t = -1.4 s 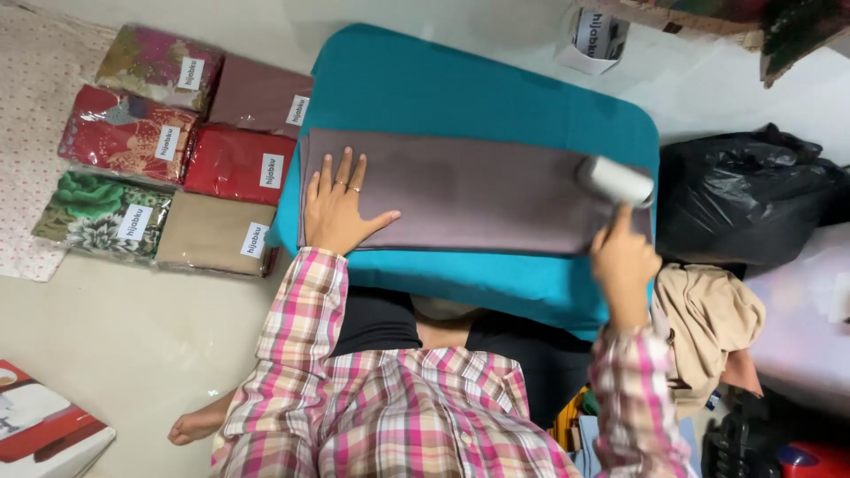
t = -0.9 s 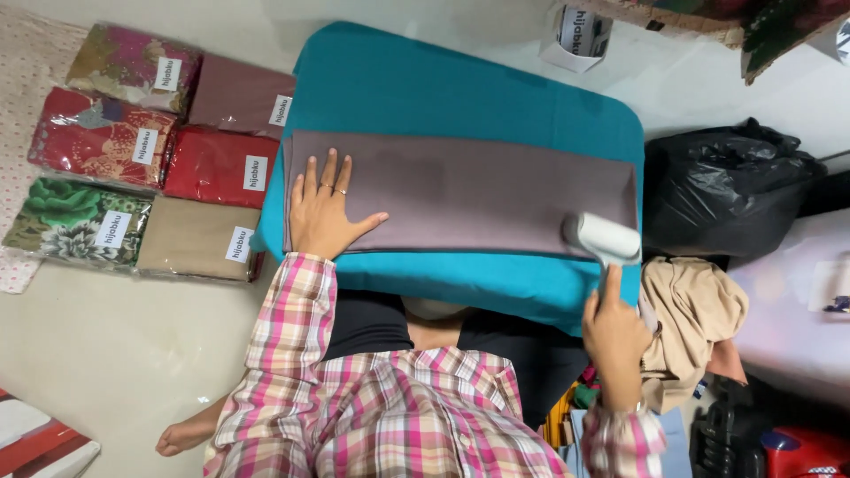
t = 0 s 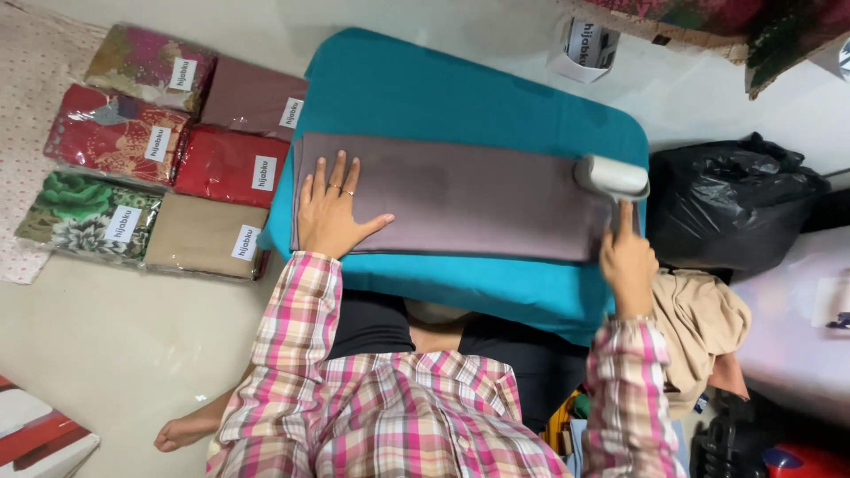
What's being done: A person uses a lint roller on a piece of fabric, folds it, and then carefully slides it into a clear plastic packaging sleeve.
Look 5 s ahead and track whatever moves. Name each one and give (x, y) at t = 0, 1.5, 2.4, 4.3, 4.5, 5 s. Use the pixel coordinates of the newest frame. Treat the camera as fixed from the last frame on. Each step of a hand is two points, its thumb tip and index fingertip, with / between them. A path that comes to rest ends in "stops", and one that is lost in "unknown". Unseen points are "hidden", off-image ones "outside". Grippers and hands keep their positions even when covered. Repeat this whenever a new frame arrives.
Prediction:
white lint roller: (616, 186) (365, 217) (457, 212) hidden (817, 158) (800, 175)
left hand: (391, 223)/(356, 162) (313, 199)/(307, 143) (387, 226)/(357, 166) (388, 259)/(406, 240) (363, 254)/(389, 237) (335, 241)/(344, 225)
right hand: (609, 231)/(624, 202) (388, 278)/(377, 236) (476, 268)/(472, 227) unknown

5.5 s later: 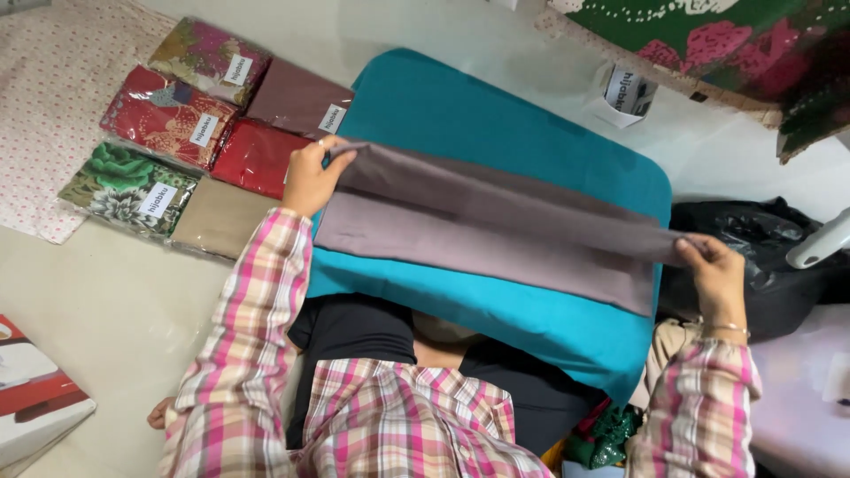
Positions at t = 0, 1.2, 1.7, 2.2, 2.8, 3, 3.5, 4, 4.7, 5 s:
white lint roller: (826, 239) (826, 239) hidden hidden (360, 199) (366, 258) (370, 261) (432, 274) (537, 228) (550, 281)
folded mauve fabric: (494, 223) (490, 186) (494, 194) stops
left hand: (353, 153)/(353, 154) (354, 98)/(342, 89) (345, 125)/(331, 102) (336, 174)/(343, 158) (324, 190)/(335, 155) (323, 195)/(335, 154) (326, 194)/(348, 153) (407, 226)/(396, 178) (410, 239)/(401, 184) (410, 241)/(400, 185)
right hand: (677, 243)/(678, 236) (760, 205)/(748, 197) unknown

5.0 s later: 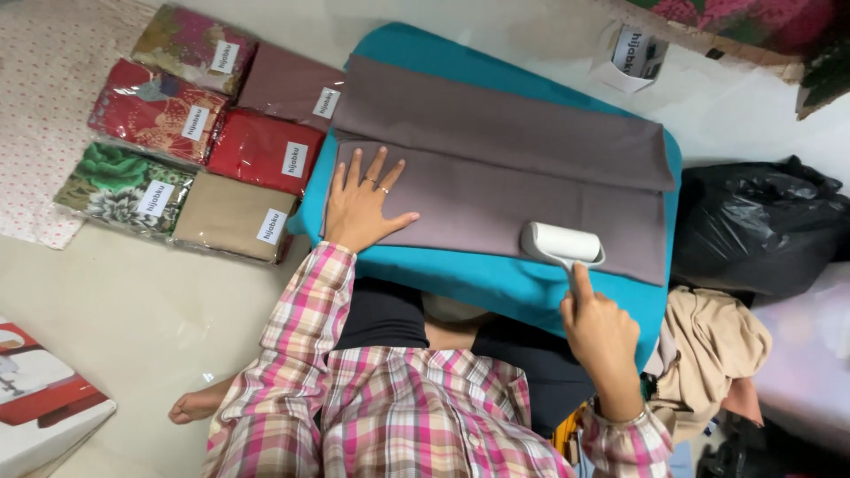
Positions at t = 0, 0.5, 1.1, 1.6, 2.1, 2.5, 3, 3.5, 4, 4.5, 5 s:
white lint roller: (566, 252) (630, 269) (524, 144) (415, 122) (435, 131) (483, 147) (548, 161) (630, 166) (635, 198) (646, 244) (738, 208)
left hand: (415, 221)/(401, 163) (414, 220)/(400, 164) (404, 148)/(393, 119) (379, 145)/(371, 120) (389, 141)/(382, 120) (394, 144)/(386, 118) (394, 145)/(385, 118) (394, 145)/(385, 117) (390, 146)/(382, 118) (389, 143)/(381, 116) (396, 132)/(382, 113)
right hand: (571, 292)/(579, 264) (624, 300)/(637, 280) (534, 191)/(538, 162) (418, 164)/(424, 131) (440, 163)/(449, 135) (484, 183)/(496, 155) (549, 196)/(561, 172) (625, 197)/(637, 178) (632, 232)/(640, 214) (636, 282)/(648, 259) unknown

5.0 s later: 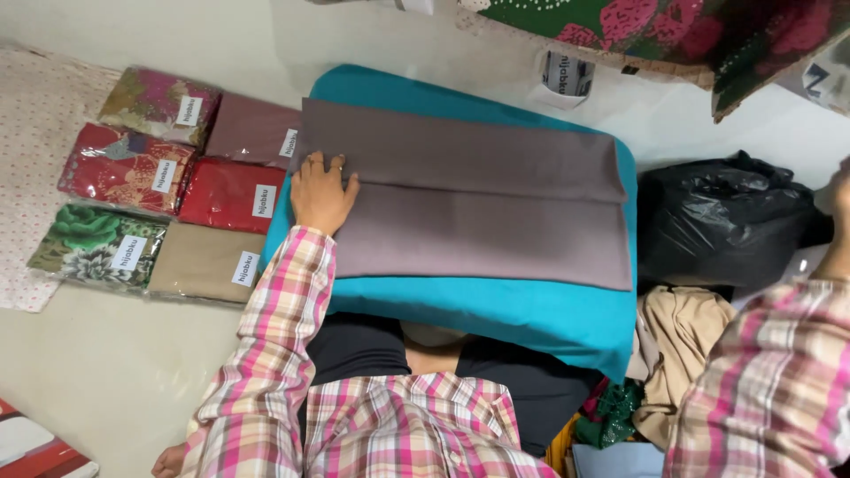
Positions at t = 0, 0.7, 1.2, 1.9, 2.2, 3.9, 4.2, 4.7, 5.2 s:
white lint roller: (683, 218) (826, 142) (772, 194) (772, 194) (772, 194) (793, 144) (820, 134) (779, 221) (551, 241)
folded mauve fabric: (460, 193) (473, 208) (461, 211) (454, 234) (450, 236) (438, 245) stops
left hand: (352, 174)/(338, 158) (342, 141)/(343, 115) (323, 136)/(327, 129) (280, 269)/(298, 263) (309, 291)/(305, 275) unknown

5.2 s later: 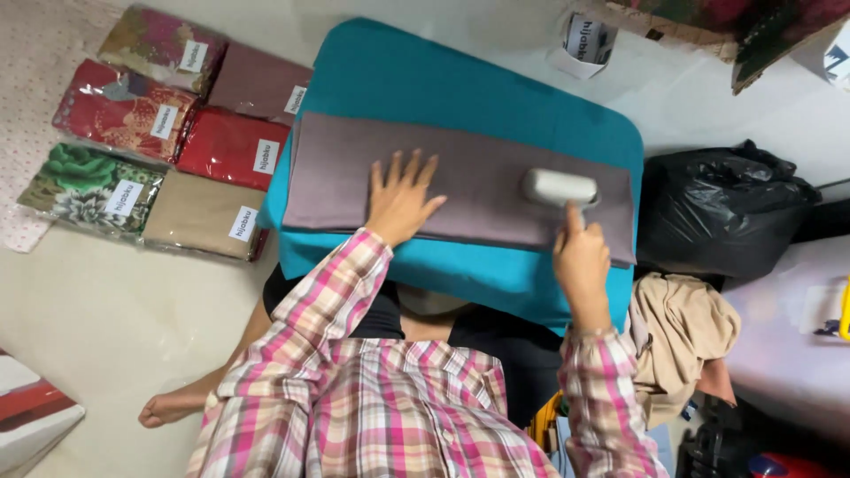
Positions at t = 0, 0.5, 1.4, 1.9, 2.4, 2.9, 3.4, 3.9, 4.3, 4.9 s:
white lint roller: (563, 195) (596, 239) (356, 157) (346, 142) (384, 150) (464, 142) (575, 181) (607, 229) (612, 239) outside
left hand: (443, 200)/(435, 159) (359, 185)/(340, 149) (306, 174)/(286, 130) (304, 181)/(284, 129) (338, 175)/(325, 138) (370, 196)/(338, 149) (367, 193)/(338, 149) (365, 191)/(337, 148) (364, 192)/(336, 149) (351, 230)/(376, 210)
right hand: (565, 233)/(567, 207) (593, 275)/(602, 252) (377, 202)/(366, 166) (360, 185)/(355, 146) (401, 197)/(392, 159) (463, 185)/(470, 150) (564, 218)/(576, 193) (594, 266)/(608, 239) (602, 277)/(616, 249) outside

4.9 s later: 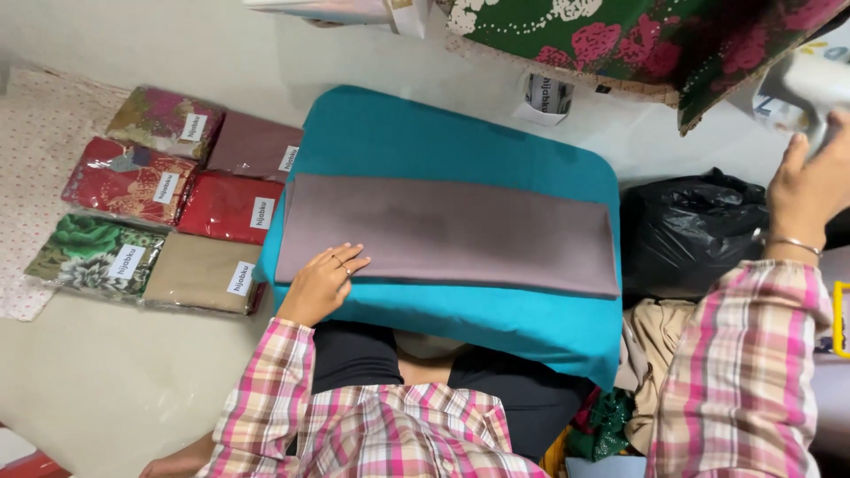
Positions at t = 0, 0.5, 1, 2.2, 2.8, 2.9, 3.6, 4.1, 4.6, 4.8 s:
white lint roller: (818, 100) (783, 140) (783, 140) hidden (356, 207) (340, 181) (400, 197) (461, 192) (534, 205) (533, 252)
left hand: (343, 279)/(366, 259) (298, 269)/(320, 252) (293, 213)/(297, 210) (316, 204)/(298, 204) (311, 220)/(289, 223) (311, 222)/(289, 221) (357, 202)/(349, 177) (370, 213)/(356, 180) stops
right hand: (801, 133)/(826, 114) (697, 202)/(717, 185) (614, 270)/(602, 253) (782, 173)/(768, 205) (386, 249)/(371, 216) (367, 226)/(355, 193) (409, 248)/(411, 214) (460, 237)/(468, 209) (526, 248)/(539, 225) (526, 294)/(541, 267)

